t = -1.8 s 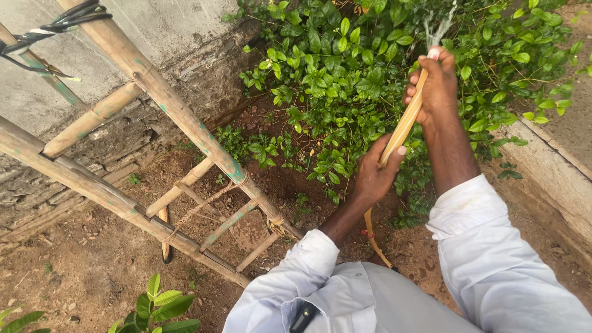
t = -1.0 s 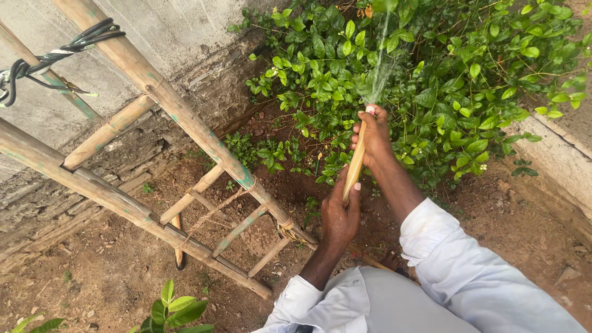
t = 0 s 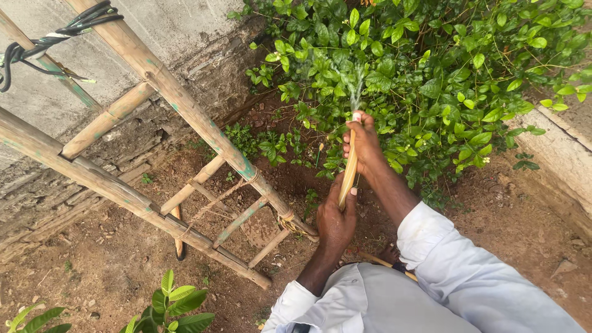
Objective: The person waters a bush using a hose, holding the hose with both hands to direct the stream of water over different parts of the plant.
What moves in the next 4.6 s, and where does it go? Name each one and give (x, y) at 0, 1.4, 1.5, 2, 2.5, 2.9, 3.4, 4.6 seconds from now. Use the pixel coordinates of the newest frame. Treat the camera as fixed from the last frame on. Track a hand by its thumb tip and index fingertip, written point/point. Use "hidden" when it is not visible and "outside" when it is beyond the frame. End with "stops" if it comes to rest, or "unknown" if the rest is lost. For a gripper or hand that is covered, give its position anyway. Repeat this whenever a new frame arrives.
yellow garden hose: (352, 163) (402, 165) (399, 163) (366, 172) (344, 184) (369, 172) (398, 157) (371, 162)
left hand: (354, 190)/(340, 171) (393, 189)/(392, 165) (390, 189)/(386, 167) (366, 195)/(357, 177) (352, 210)/(340, 193) (375, 198)/(364, 178) (392, 189)/(387, 167) (378, 185)/(364, 159)
right hand: (349, 123)/(354, 117) (411, 129)/(416, 129) (408, 127)/(414, 125) (358, 135)/(362, 131) (328, 152)/(331, 144) (357, 140)/(358, 135) (402, 117)/(409, 107) (360, 124)/(366, 113)

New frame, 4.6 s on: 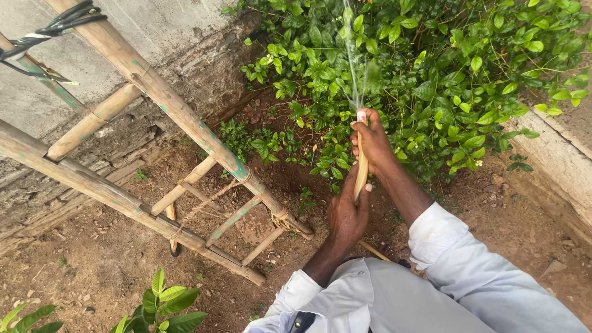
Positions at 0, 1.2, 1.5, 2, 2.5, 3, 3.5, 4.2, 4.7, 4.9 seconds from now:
yellow garden hose: (362, 162) (401, 162) (403, 162) (392, 163) (369, 167) (358, 168) (383, 161) (411, 148) (395, 154) (397, 156)
left hand: (368, 185)/(354, 159) (395, 191)/(392, 161) (399, 198)/(392, 167) (390, 196)/(382, 167) (372, 195)/(360, 168) (366, 196)/(350, 171) (388, 190)/(375, 158) (404, 182)/(395, 153) (391, 187)/(382, 160) (393, 191)/(385, 163)
right hand: (352, 123)/(358, 112) (409, 122)/(418, 111) (403, 126)/(411, 115) (393, 127)/(401, 116) (364, 132)/(372, 120) (345, 137)/(350, 126) (381, 122)/(390, 109) (421, 97)/(433, 85) (398, 107)/(407, 96) (399, 109)/(408, 97)

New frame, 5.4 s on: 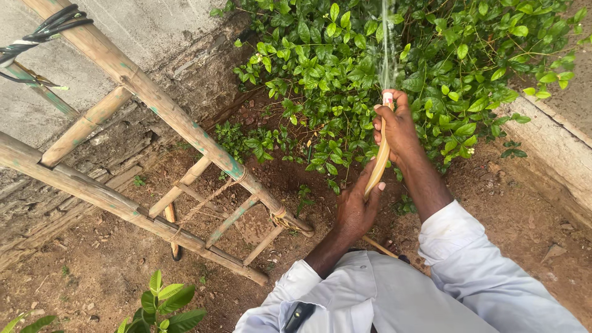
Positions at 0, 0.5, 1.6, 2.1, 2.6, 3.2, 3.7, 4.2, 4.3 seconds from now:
yellow garden hose: (383, 151) (363, 160) (351, 165) (378, 158) (388, 164) (383, 160) (367, 170) (345, 172) (343, 173)
left hand: (381, 184)/(372, 155) (362, 191)/(352, 168) (357, 192)/(343, 169) (373, 188)/(364, 164) (379, 191)/(374, 166) (373, 193)/(366, 168) (369, 199)/(357, 175) (354, 200)/(338, 177) (352, 199)/(336, 177)
right hand: (377, 108)/(385, 95) (353, 119)/(359, 108) (340, 128)/(343, 113) (383, 117)/(393, 104) (403, 127)/(411, 123) (397, 119)/(410, 108) (364, 132)/(366, 126) (327, 137)/(330, 126) (328, 136)/(331, 124)

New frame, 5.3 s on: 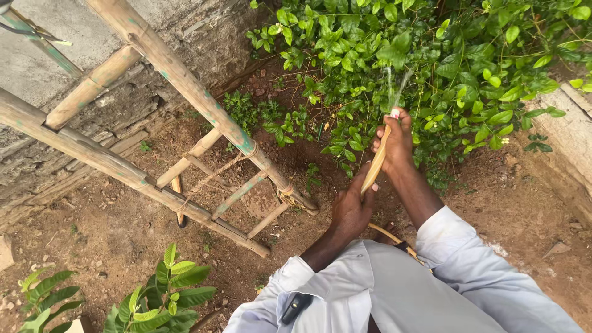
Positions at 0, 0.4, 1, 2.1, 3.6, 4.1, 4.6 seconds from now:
yellow garden hose: (379, 156) (399, 147) (383, 143) (413, 132) (399, 138) (378, 144) (376, 142)
left hand: (372, 189)/(366, 164) (390, 183)/(385, 154) (382, 174)/(373, 147) (409, 166)/(402, 137) (399, 170)/(389, 142) (386, 171)/(370, 148) (382, 175)/(368, 150)
right hand: (386, 118)/(392, 111) (407, 100)/(418, 88) (379, 97)/(389, 82) (414, 84)/(429, 67) (395, 94)/(408, 73) (369, 100)/(378, 84) (363, 99)/(371, 83)

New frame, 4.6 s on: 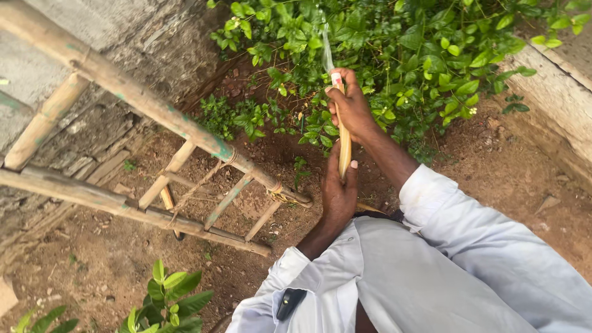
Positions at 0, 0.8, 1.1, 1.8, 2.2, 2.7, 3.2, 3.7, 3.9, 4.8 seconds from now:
yellow garden hose: (344, 133) (343, 142) (353, 139) (375, 137) (382, 141) (384, 143) (378, 124) (391, 94) (395, 95) (389, 107)
left hand: (353, 166)/(337, 143) (351, 173)/(333, 148) (356, 173)/(342, 146) (373, 175)/(362, 144) (379, 177)/(370, 147) (380, 179)/(371, 151) (378, 158)/(367, 129) (397, 128)/(381, 95) (401, 131)/(386, 98) (397, 136)/(382, 106)
right hand: (326, 92)/(331, 75) (324, 101)/(328, 85) (349, 92)/(358, 75) (380, 89)/(392, 73) (395, 95)/(409, 83) (395, 95)/(408, 83) (380, 71)/(391, 57) (394, 33)/(406, 17) (392, 39)/(401, 21) (381, 54)/(390, 35)

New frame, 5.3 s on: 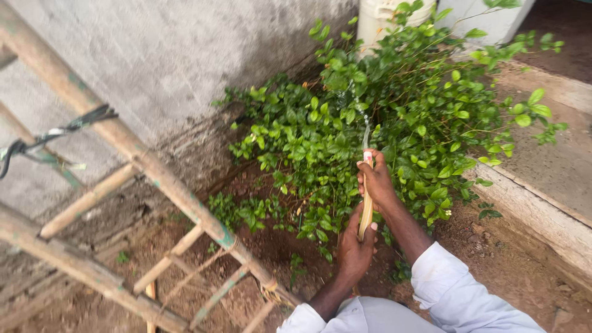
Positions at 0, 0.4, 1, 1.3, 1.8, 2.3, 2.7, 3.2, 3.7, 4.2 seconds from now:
yellow garden hose: (367, 203) (346, 210) (336, 226) (338, 237) (356, 227) (374, 214) (370, 219) (384, 215) (388, 220) (387, 232)
left hand: (375, 226)/(362, 203) (357, 233)/(340, 210) (348, 249)/(325, 225) (349, 259)/(329, 236) (362, 255)/(348, 231) (376, 245)/(368, 251) (370, 251)/(364, 253) (384, 258)/(370, 258) (387, 256)/(381, 261) (380, 260)/(371, 259)
right hand: (359, 165)/(364, 153) (326, 178)/(328, 165) (313, 200)/(314, 191) (313, 216)/(313, 210) (343, 194)/(346, 185) (370, 171)/(377, 161) (363, 181)/(367, 173) (385, 169)/(392, 158) (386, 173)/(393, 164) (387, 193)/(387, 194)

